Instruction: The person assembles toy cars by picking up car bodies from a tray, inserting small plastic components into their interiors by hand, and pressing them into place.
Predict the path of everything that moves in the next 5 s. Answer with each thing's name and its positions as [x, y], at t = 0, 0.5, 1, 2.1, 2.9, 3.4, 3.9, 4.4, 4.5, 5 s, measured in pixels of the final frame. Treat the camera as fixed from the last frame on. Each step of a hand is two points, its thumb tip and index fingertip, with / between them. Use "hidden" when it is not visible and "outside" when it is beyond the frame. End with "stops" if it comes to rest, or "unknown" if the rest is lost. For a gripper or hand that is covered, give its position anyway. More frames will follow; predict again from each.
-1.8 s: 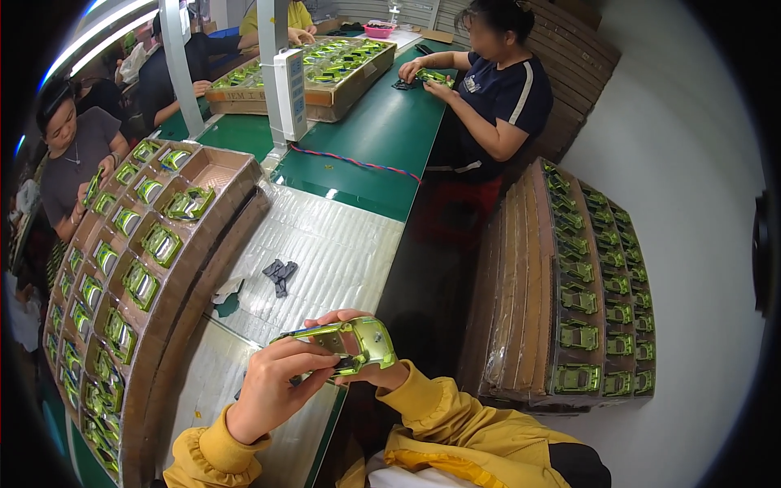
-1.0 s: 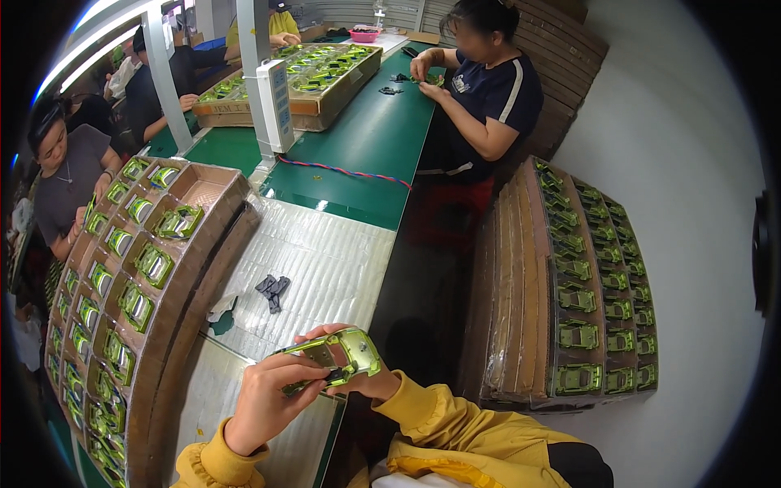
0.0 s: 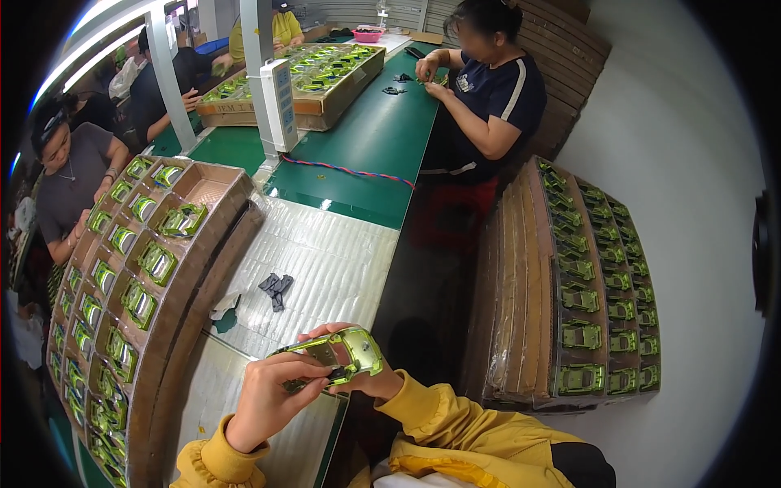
green toy car body: [332, 357] [332, 357] [331, 363] [345, 371] [340, 365] [340, 368] [332, 355] [332, 372] [346, 361] [358, 336]
small black plastic insert: [338, 373] [336, 373] [337, 376] [353, 387] hidden hidden hidden hidden hidden hidden
left hand: [323, 382]/[325, 370] [320, 382]/[323, 371] [320, 386]/[321, 375] [332, 394]/[337, 388] [333, 402]/[340, 389] [334, 396]/[340, 387] [331, 387]/[337, 374] [335, 400]/[342, 384] [346, 397]/[350, 376] [280, 373]/[263, 370]

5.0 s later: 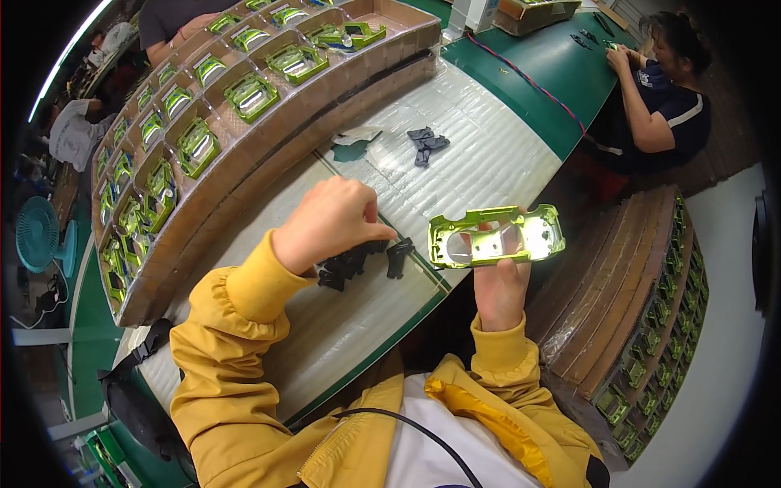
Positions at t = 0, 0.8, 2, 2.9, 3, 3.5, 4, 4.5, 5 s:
green toy car body: [495, 237] [436, 248] [489, 233] [439, 254] [433, 256] [438, 248] [430, 252] [431, 252] [429, 244]
small black plastic insert: hidden [438, 227] [395, 262] [419, 214] [416, 203] [433, 240] [432, 234] [430, 230] [432, 219]
left hand: [382, 234]/[362, 223] [422, 239]/[420, 226] [386, 254]/[389, 248] [407, 231]/[412, 217] [410, 220]/[406, 208] [416, 246]/[423, 234] [421, 239]/[411, 227] [427, 242]/[427, 225] [429, 230]/[435, 206]
right hand: [507, 261]/[515, 204] [406, 276]/[447, 225] [484, 247]/[508, 207] [446, 279]/[442, 211] [430, 285]/[435, 214] [414, 277]/[448, 217] [395, 283]/[434, 222] [399, 280]/[441, 222] [398, 280]/[443, 213]

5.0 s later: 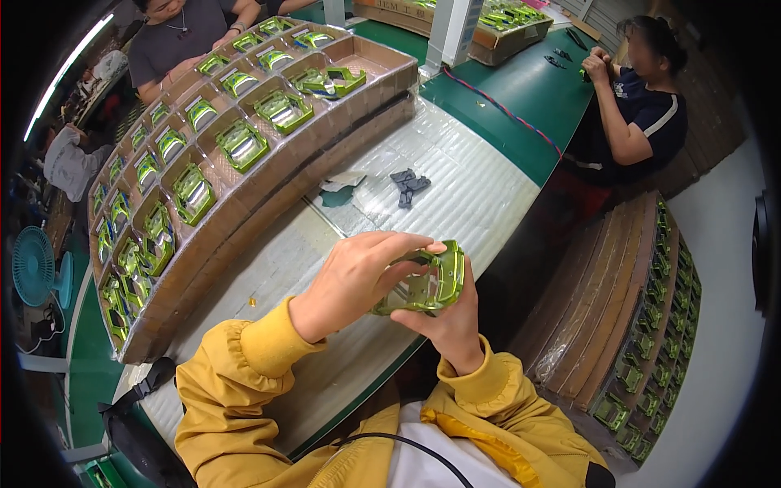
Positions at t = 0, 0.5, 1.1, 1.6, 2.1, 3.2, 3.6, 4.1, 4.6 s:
green toy car body: [417, 279] [374, 264] [378, 297] [362, 291] [369, 298] [411, 242] [394, 263] [395, 270] [381, 282]
left hand: [416, 266]/[421, 244] [399, 249]/[390, 233] [400, 289]/[404, 272] [406, 283]/[401, 260] [405, 292]/[408, 270] [383, 249]/[388, 213] [406, 327]/[409, 274] [415, 329]/[402, 303] [386, 357]/[417, 228]
right hand: [390, 315]/[428, 249] [429, 259]/[430, 241] [438, 272]/[441, 257] [429, 275]/[435, 279] [438, 284]/[440, 278] [415, 301]/[467, 244] [419, 321]/[464, 257] [417, 329]/[470, 262] [412, 330]/[451, 271]

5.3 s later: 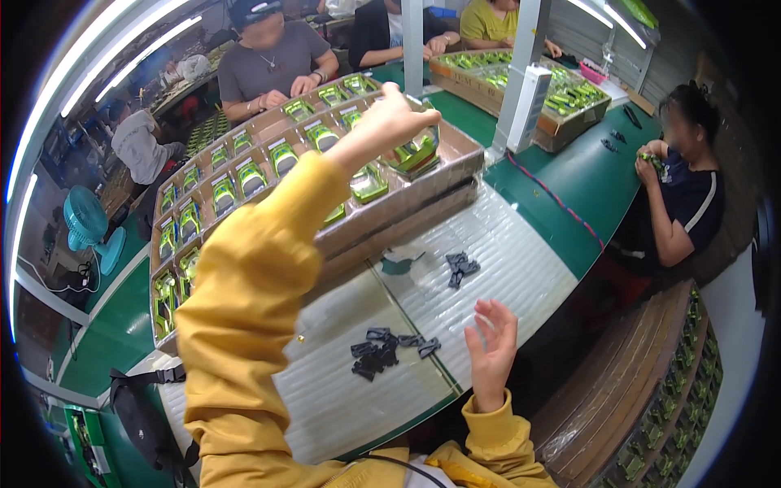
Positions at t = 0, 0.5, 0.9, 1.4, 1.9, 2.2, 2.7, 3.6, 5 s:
green toy car body: [412, 144] [449, 142] stops
green toy car body: [167, 240] [167, 240] [167, 237] [208, 264] [496, 352] [461, 355] [424, 367] [422, 372] [373, 376]
small black plastic insert: hidden hidden hidden hidden hidden [390, 330] [418, 355] [404, 354] hidden
left hand: [438, 119]/[391, 98] [379, 107]/[347, 93] [185, 235]/[163, 226] [237, 234]/[196, 199] [378, 327]/[384, 308] [382, 334]/[378, 327] [411, 362]/[403, 357] [416, 363]/[416, 351] [399, 373]/[399, 358]
right hand: [466, 329]/[492, 301] [485, 326]/[491, 310] [487, 324]/[490, 312] [407, 386]/[378, 343] [489, 378]/[493, 330] [444, 380]/[450, 337] [386, 391]/[415, 348] [378, 396]/[422, 354] [387, 397]/[417, 355]

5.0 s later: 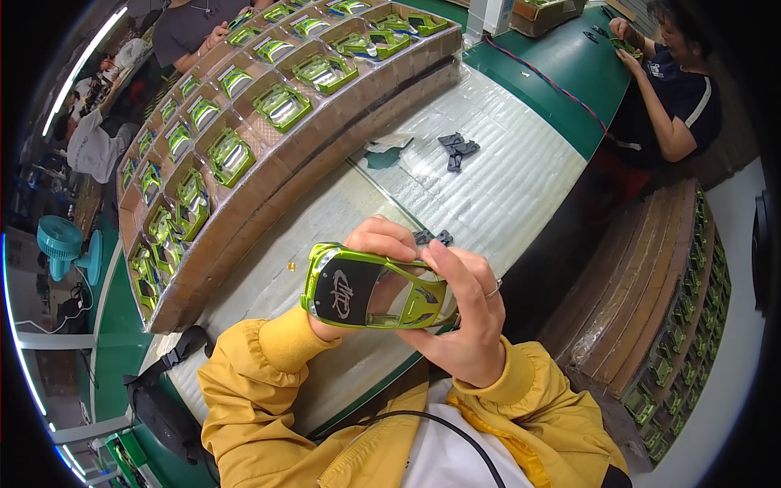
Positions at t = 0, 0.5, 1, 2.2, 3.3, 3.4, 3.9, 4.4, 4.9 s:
green toy car body: [381, 290] [519, 221] [513, 220] [489, 267] [486, 270] [485, 260] [486, 258] [482, 293] [493, 302]
small black plastic insert: hidden hidden [465, 148] [491, 290] hidden hidden hidden hidden hidden
left hand: [413, 279]/[409, 258] [389, 227]/[389, 219] [471, 147]/[461, 138] [471, 294]/[483, 280] [460, 301]/[480, 284] [459, 292]/[475, 273] [460, 237]/[457, 215] [432, 223]/[453, 240] [453, 244]/[462, 247]
right hand: [403, 312]/[432, 247] [548, 245]/[510, 188] [526, 246]/[516, 182] [474, 307]/[509, 243] [466, 316]/[500, 231] [468, 306]/[492, 214] [474, 256]/[461, 225] [472, 292]/[465, 257] [486, 295]/[466, 273]

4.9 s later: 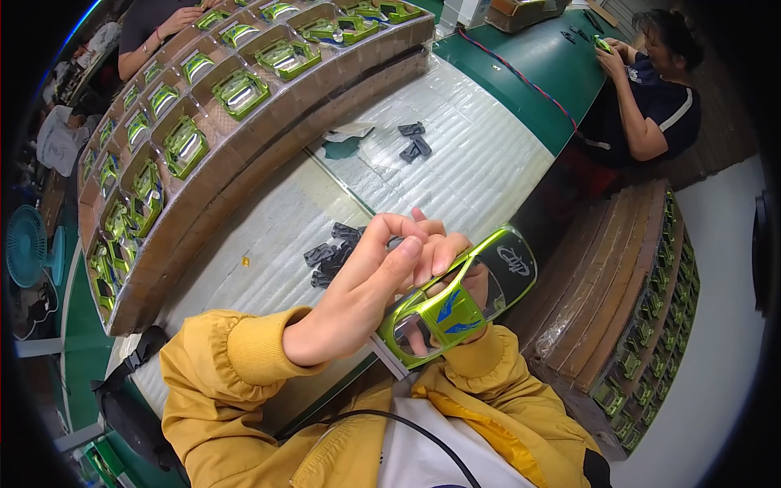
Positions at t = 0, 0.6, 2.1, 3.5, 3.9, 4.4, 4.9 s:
green toy car body: [456, 300] [459, 280] [157, 107] hidden hidden hidden hidden
green toy car body: hidden hidden hidden [411, 253] [494, 245] [411, 251] [414, 250]
small black plastic insert: hidden hidden hidden hidden [374, 224] [411, 234] [396, 226]
left hand: [414, 240]/[424, 243] [402, 237]/[407, 226] [148, 142]/[124, 125] [437, 301]/[395, 213] [373, 232]/[376, 217] [402, 244]/[402, 227] [390, 229]/[392, 215]
right hand: [448, 294]/[427, 269] [448, 290]/[418, 259] [472, 209]/[473, 189] [442, 311]/[403, 235] [503, 277]/[492, 207] [383, 285]/[403, 223] [397, 285]/[407, 223]

